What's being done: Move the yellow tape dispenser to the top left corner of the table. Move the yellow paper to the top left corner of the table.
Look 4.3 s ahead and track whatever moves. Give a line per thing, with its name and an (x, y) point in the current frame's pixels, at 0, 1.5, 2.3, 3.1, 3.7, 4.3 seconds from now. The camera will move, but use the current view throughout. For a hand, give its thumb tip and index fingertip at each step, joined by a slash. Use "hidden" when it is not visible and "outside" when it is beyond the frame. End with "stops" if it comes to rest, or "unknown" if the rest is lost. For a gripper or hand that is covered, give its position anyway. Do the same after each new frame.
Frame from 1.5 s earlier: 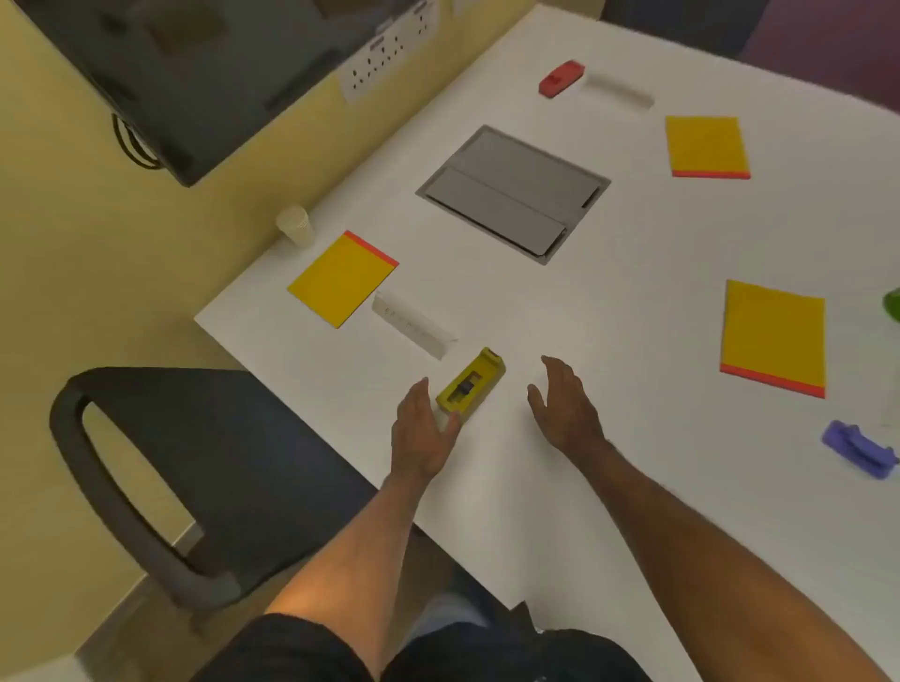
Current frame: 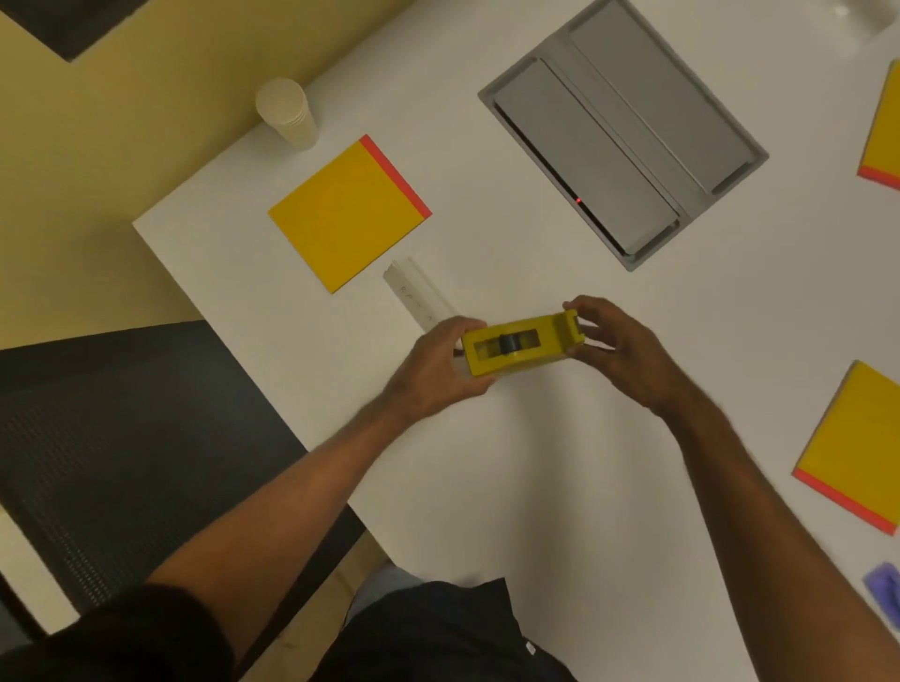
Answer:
yellow tape dispenser: (522, 345) (408, 75) stops
yellow paper pad with red edge: (350, 212) (350, 212) (350, 212) (350, 212) (347, 213) (401, 187)
left hand: (495, 379)/(485, 329) (375, 70)/(375, 41) (388, 126)/(379, 97) (324, 253)/(270, 245) (313, 251)/(310, 246) (340, 238)/(335, 208)
right hand: (568, 350)/(567, 307) (415, 105)/(439, 83) (439, 152)/(468, 122) (376, 211)/(418, 166) (407, 218)/(411, 183) (473, 205)/(468, 173)

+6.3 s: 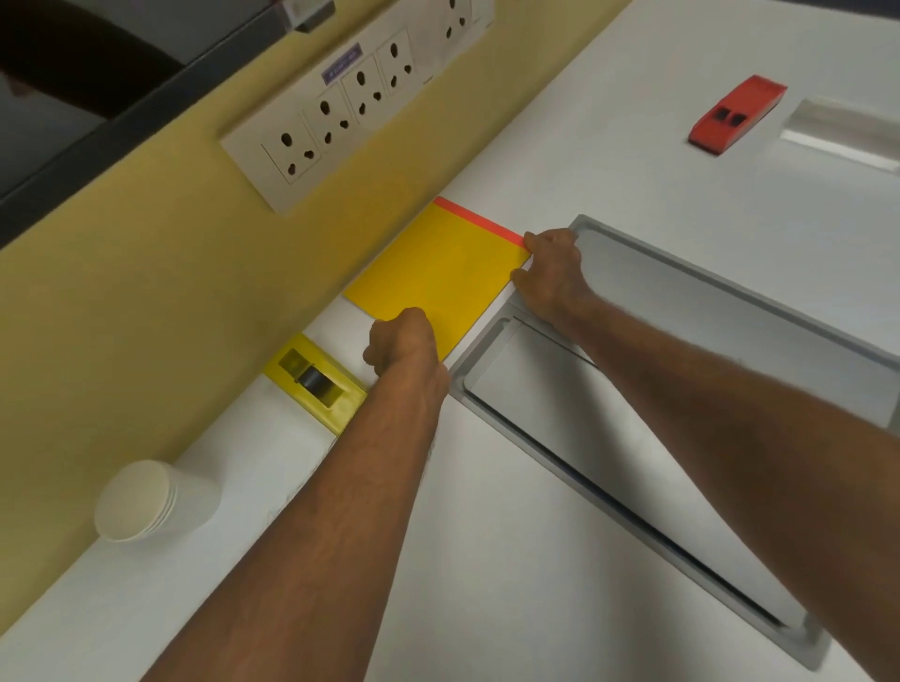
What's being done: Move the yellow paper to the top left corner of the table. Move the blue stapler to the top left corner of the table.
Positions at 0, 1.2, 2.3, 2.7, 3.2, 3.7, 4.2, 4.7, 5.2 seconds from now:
yellow paper pad with red edge: (437, 276) (450, 262) stops
left hand: (418, 320)/(405, 326) outside unknown
right hand: (520, 267)/(532, 238) outside unknown

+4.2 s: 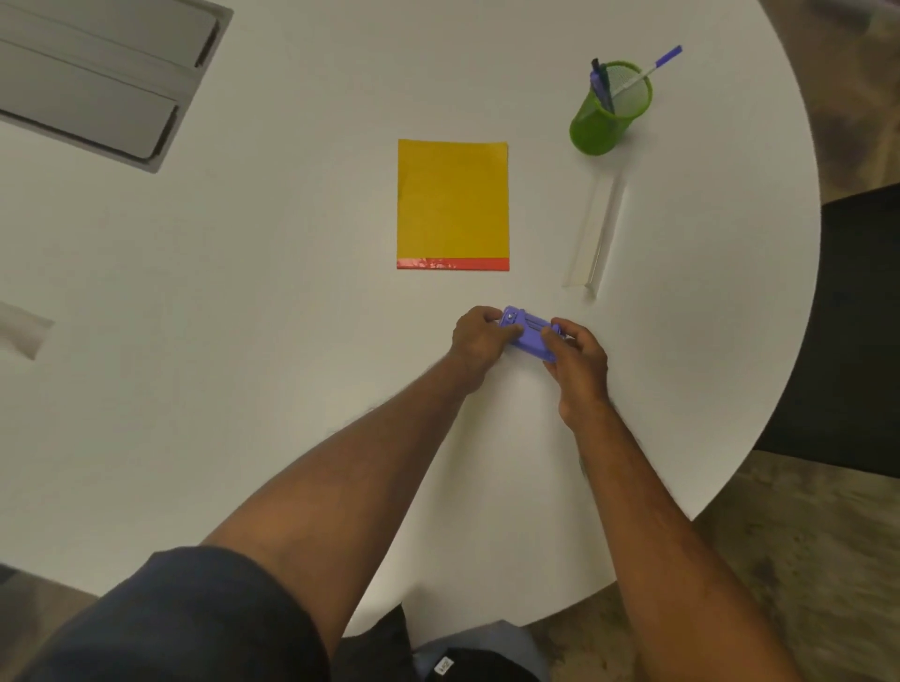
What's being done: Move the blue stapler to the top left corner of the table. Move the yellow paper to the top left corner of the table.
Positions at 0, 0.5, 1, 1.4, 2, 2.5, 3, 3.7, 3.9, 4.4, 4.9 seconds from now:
blue stapler-like hole punch: (532, 333) (362, 333) (79, 266) outside outside outside outside stops
left hand: (519, 327)/(503, 321) (335, 340)/(323, 329) (33, 278)/(41, 270) outside outside outside outside outside outside/(9, 216) (206, 296)/(212, 281) (379, 285)/(374, 273)
right hand: (543, 336)/(553, 326) (370, 335)/(384, 314) (76, 264)/(131, 241) outside outside outside outside (15, 189)/(39, 179) (87, 226)/(106, 214) (295, 322)/(308, 309) (467, 307)/(477, 297)

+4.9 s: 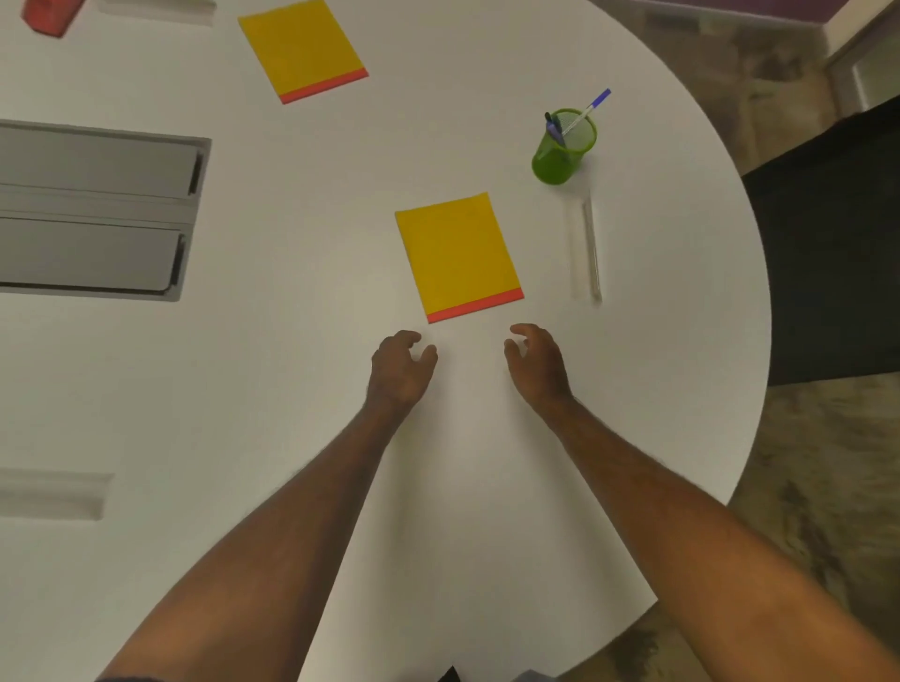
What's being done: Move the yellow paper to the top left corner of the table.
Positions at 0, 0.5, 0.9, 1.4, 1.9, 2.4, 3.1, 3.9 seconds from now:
yellow paper pad with red edge: (458, 257) (458, 257) (464, 258) (458, 288) (381, 386) (248, 444) outside outside
left hand: (432, 346)/(418, 336) (443, 293)/(424, 291) (428, 301)/(430, 297) (419, 354)/(419, 331) (331, 457)/(335, 440) (113, 498)/(141, 471) outside outside
right hand: (509, 342)/(512, 330) (515, 292)/(530, 274) (513, 297)/(520, 284) (513, 329)/(523, 306) (462, 417)/(458, 381) (314, 399)/(316, 360) (57, 341)/(68, 319) outside

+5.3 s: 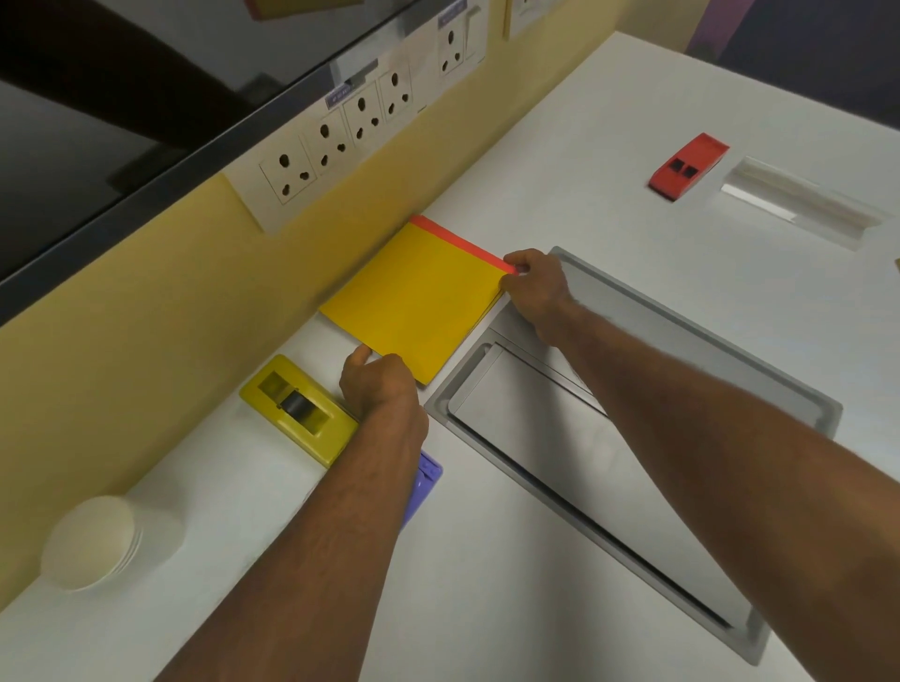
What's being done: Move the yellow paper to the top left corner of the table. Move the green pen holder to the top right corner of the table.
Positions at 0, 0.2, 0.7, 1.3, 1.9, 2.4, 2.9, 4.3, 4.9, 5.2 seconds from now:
yellow paper pad with red edge: (418, 297) (418, 297) (420, 298) (424, 297) (432, 311) stops
left hand: (390, 363)/(377, 347) (387, 367)/(399, 356) (394, 357)/(383, 343) (398, 358)/(383, 356) (598, 593)/(559, 529) outside unknown
right hand: (507, 281)/(509, 261) (513, 283)/(511, 262) (516, 284)/(514, 265) (527, 284)/(531, 256) (799, 674)/(800, 613) unknown

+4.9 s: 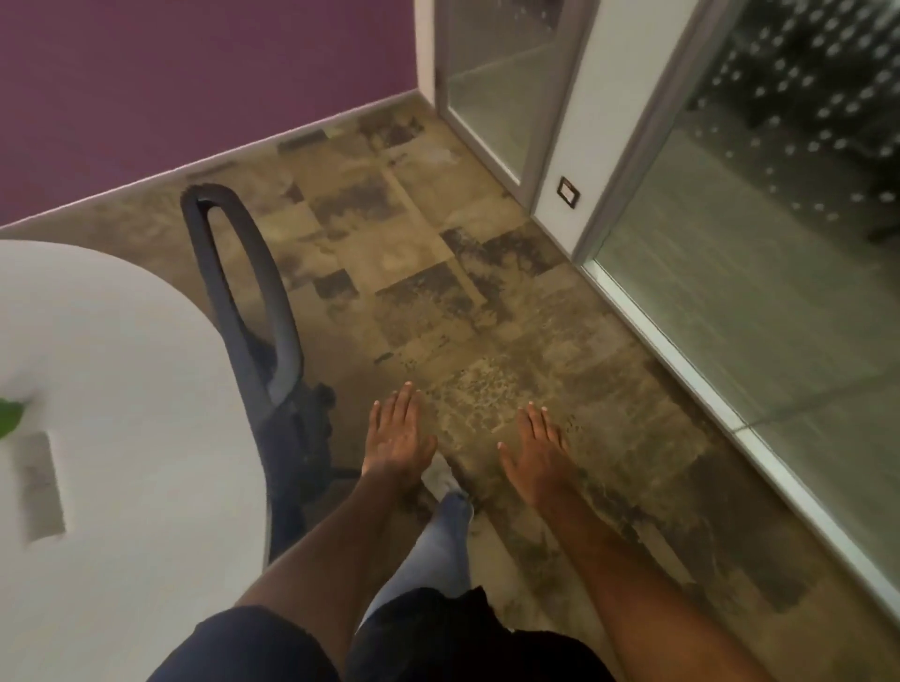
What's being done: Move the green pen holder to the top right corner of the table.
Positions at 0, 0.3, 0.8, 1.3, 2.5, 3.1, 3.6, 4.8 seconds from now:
green pen holder with pens: (8, 418) (8, 418) (8, 418) (8, 418) (8, 418) (8, 418) (8, 418) outside
left hand: (432, 433)/(411, 391) (442, 336)/(418, 307) (386, 225)/(359, 208) (297, 167)/(265, 163) outside outside outside outside
right hand: (503, 443)/(525, 409) (495, 332)/(511, 304) (435, 201)/(443, 182) (348, 137)/(344, 123) outside outside outside outside

